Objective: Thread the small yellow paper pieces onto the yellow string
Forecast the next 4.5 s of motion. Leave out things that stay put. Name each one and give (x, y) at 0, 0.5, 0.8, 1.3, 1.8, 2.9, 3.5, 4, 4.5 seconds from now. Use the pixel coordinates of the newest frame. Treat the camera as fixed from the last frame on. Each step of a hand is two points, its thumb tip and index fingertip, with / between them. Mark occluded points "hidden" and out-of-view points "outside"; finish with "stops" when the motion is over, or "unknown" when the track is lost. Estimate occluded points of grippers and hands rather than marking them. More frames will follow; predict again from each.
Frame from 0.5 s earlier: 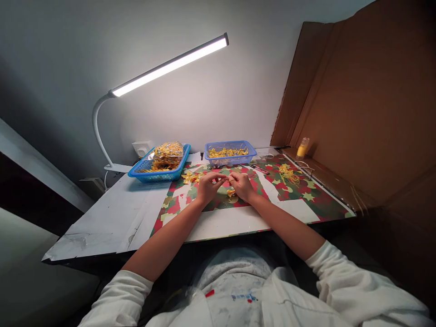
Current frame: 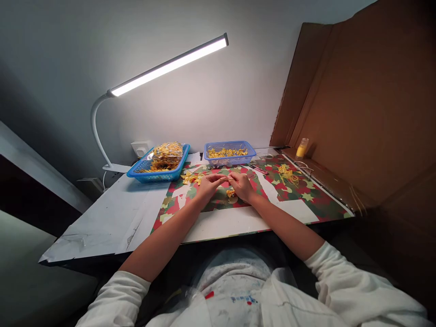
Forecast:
left hand: (227, 179)/(227, 178) (228, 179)/(227, 180) (227, 180)/(227, 185) (228, 180)/(224, 188) (225, 179)/(223, 186) (226, 181)/(224, 188) stops

